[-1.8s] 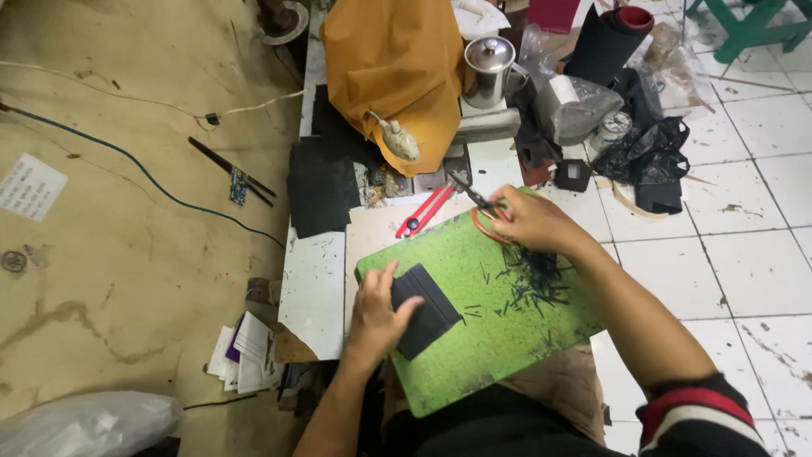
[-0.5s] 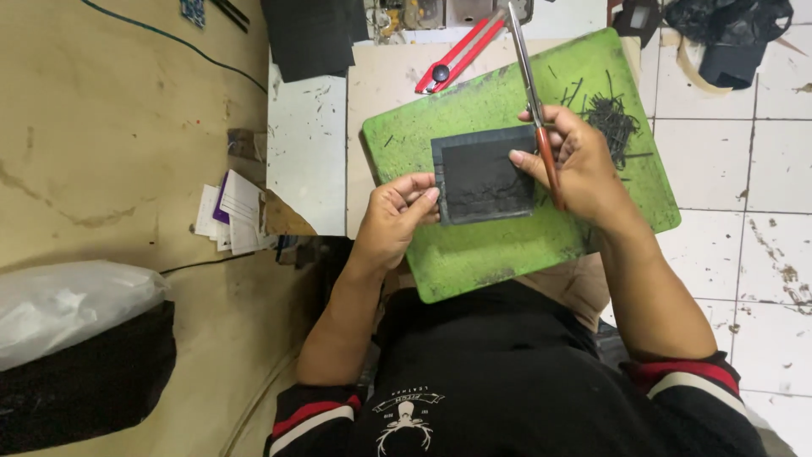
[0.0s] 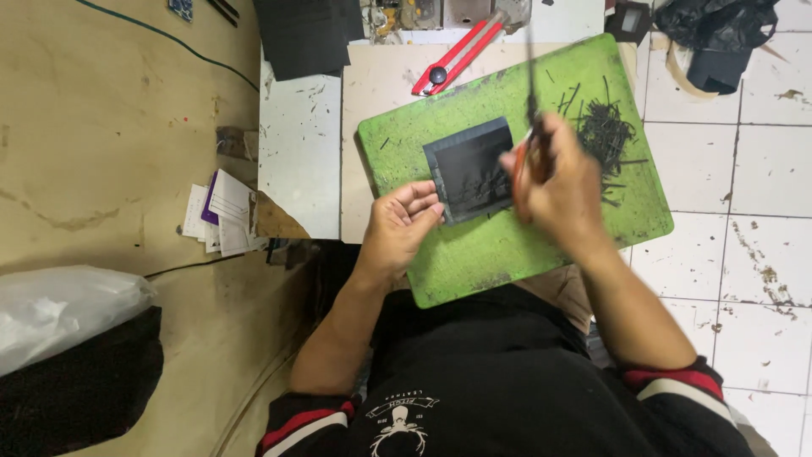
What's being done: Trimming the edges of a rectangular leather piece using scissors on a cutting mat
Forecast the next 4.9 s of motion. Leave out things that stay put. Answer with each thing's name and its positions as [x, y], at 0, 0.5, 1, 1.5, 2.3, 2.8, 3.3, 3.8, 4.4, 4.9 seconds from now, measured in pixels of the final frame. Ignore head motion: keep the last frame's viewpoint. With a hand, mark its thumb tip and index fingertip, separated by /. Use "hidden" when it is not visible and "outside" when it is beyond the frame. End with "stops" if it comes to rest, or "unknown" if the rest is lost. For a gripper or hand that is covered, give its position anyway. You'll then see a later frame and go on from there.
scissors with red-brown handles: [534, 127] [480, 181] [470, 203] [497, 174] [495, 169] [504, 173] [504, 177] [504, 179] [496, 192] [503, 184]
black rectangular leather piece: [472, 171] [482, 167] [487, 172] [486, 173] [489, 168] [494, 170] [496, 170] [495, 170] [497, 170] [505, 165]
left hand: [439, 206]/[438, 183] [450, 218]/[454, 196] [459, 213]/[462, 201] [465, 208]/[466, 203] [471, 205]/[472, 191] [467, 208]/[473, 194] [465, 203]/[474, 196] [464, 203]/[472, 196] [467, 200]/[475, 194] [472, 202]/[482, 192]
right hand: [496, 162]/[527, 123] [454, 208]/[475, 184] [469, 215]/[477, 194] [476, 206]/[486, 174] [481, 204]/[485, 165] [475, 198]/[494, 168] [473, 206]/[497, 174] [478, 202]/[498, 175] [482, 201]/[495, 183] [477, 195]/[501, 176]

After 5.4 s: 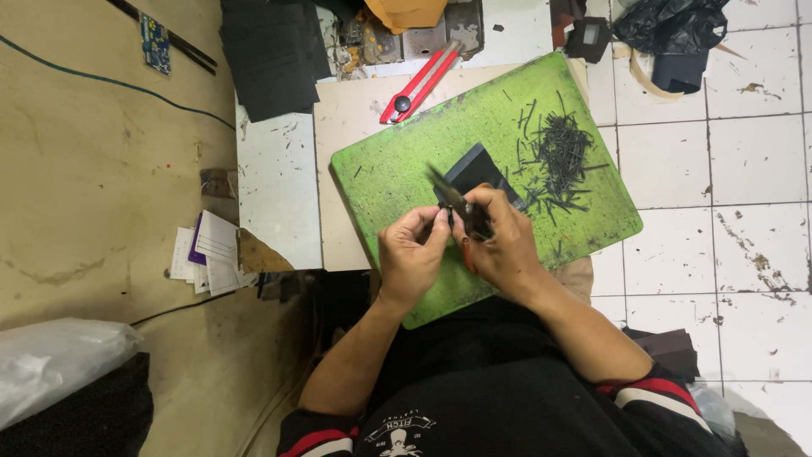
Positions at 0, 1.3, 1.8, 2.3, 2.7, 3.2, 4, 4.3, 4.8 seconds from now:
scissors with red-brown handles: [466, 216] [468, 208] [469, 194] [512, 231] [489, 292] [478, 290] stops
black rectangular leather piece: [480, 185] [477, 182] [473, 179] [458, 182] [469, 177] [478, 181] [487, 186] stops
left hand: [443, 215]/[452, 211] [444, 209]/[453, 202] [437, 201]/[447, 196] [415, 189]/[420, 187] [411, 185]/[414, 188] [415, 192]/[420, 190] [422, 201]/[427, 194] stops
right hand: [455, 218]/[464, 203] [455, 208]/[470, 195] [460, 201]/[467, 191] [491, 245]/[486, 224] [520, 291]/[478, 315] [499, 283]/[457, 301] [509, 282]/[460, 296] [508, 291]/[462, 299] [496, 288]/[466, 301]

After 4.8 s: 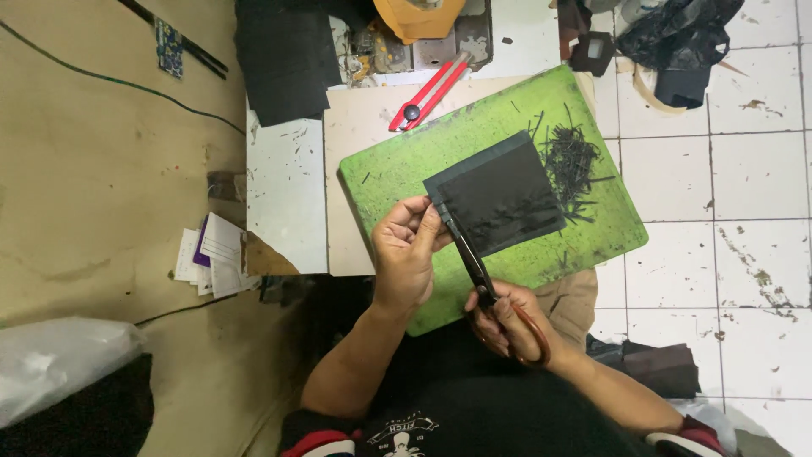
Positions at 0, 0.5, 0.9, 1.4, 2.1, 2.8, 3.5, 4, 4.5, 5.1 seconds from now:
scissors with red-brown handles: [486, 293] [485, 288] [483, 289] [483, 290] [488, 286] [487, 284] [485, 282] [485, 278] [487, 274] [568, 217]
left hand: [434, 207]/[438, 202] [436, 208]/[442, 204] [436, 209]/[442, 205] [436, 209]/[444, 203] [434, 199]/[449, 196] [444, 201]/[453, 199] [442, 200]/[450, 199] [443, 202]/[453, 201] [443, 200]/[452, 198] [441, 179]/[449, 179]
right hand: [501, 295]/[470, 307] [505, 285]/[461, 303] [497, 286]/[464, 305] [504, 285]/[461, 304] [505, 285]/[466, 302] [504, 286]/[464, 301] [496, 283]/[466, 296] [501, 276]/[465, 293] [497, 270]/[469, 294] [541, 226]/[534, 217]

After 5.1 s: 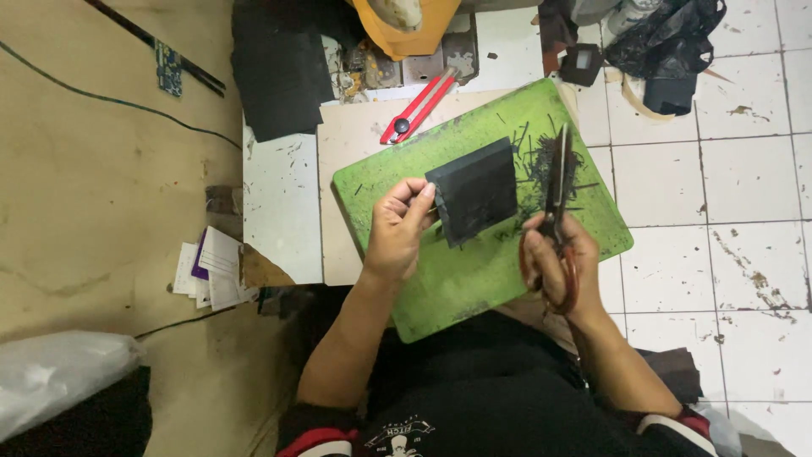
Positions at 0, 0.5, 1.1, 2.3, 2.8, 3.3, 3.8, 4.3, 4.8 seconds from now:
scissors with red-brown handles: [553, 222] [545, 171] [587, 156] [529, 173] [607, 191] [648, 184] [614, 172] [607, 165] [534, 178]
black rectangular leather piece: [473, 192] [471, 193] [507, 164] [280, 194] stops
left hand: [431, 188]/[439, 188] [411, 187]/[423, 186] [446, 223]/[451, 215] [277, 235]/[265, 234] [499, 281]/[499, 231] [550, 273]/[566, 221] [456, 151]/[456, 120] [382, 107]/[375, 92] [318, 101]/[283, 83]
right hand: [527, 232]/[521, 223] [507, 188]/[526, 172] [547, 168]/[567, 157] [495, 192]/[510, 175] [562, 194]/[583, 185] [606, 184]/[624, 179] [597, 178]/[622, 167] [586, 165]/[612, 156] [508, 194]/[527, 174]

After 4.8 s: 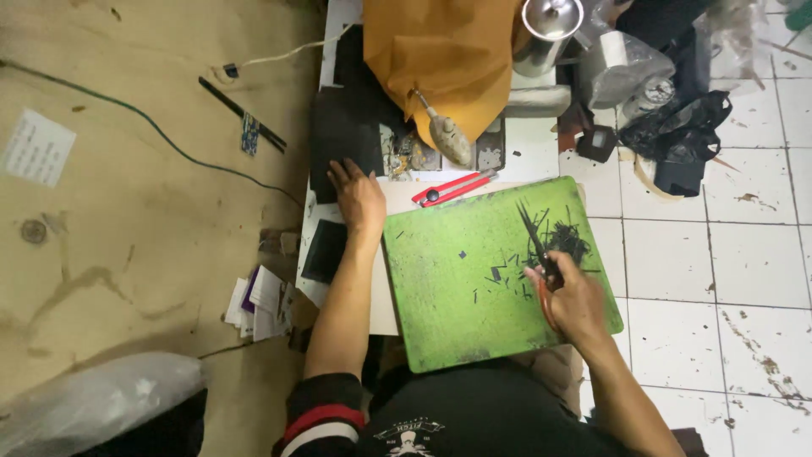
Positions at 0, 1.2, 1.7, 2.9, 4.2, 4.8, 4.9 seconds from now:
scissors with red-brown handles: [547, 264] [460, 263] [465, 263] [458, 262] [469, 256] [466, 261] [463, 261]
left hand: [372, 177]/[346, 162] [450, 283]/[449, 269] [449, 280]/[449, 271] [448, 270]/[453, 265] stops
right hand: [524, 275]/[541, 260] [452, 275]/[457, 261] [456, 274]/[461, 256] [460, 284]/[455, 255] [454, 263]/[465, 250] [452, 260]/[461, 251] [452, 261]/[459, 251]

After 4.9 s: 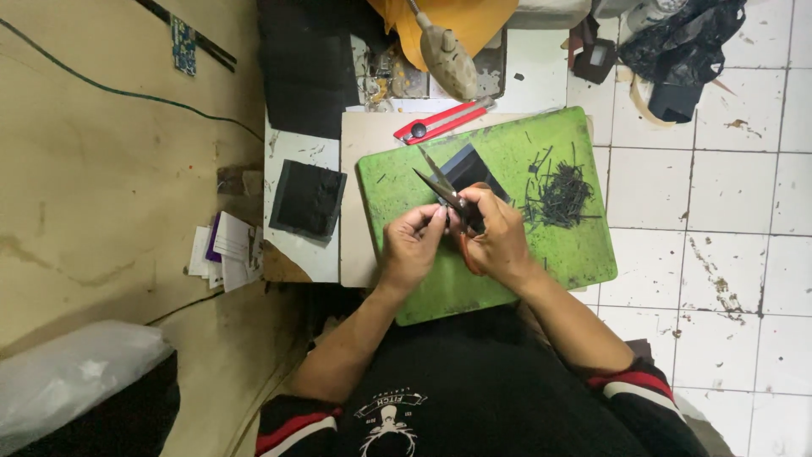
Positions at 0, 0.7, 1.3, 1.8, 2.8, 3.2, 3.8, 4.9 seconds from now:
scissors with red-brown handles: [462, 209] [467, 201] [466, 201] [471, 198] [460, 204] [471, 195] [470, 198] [468, 207]

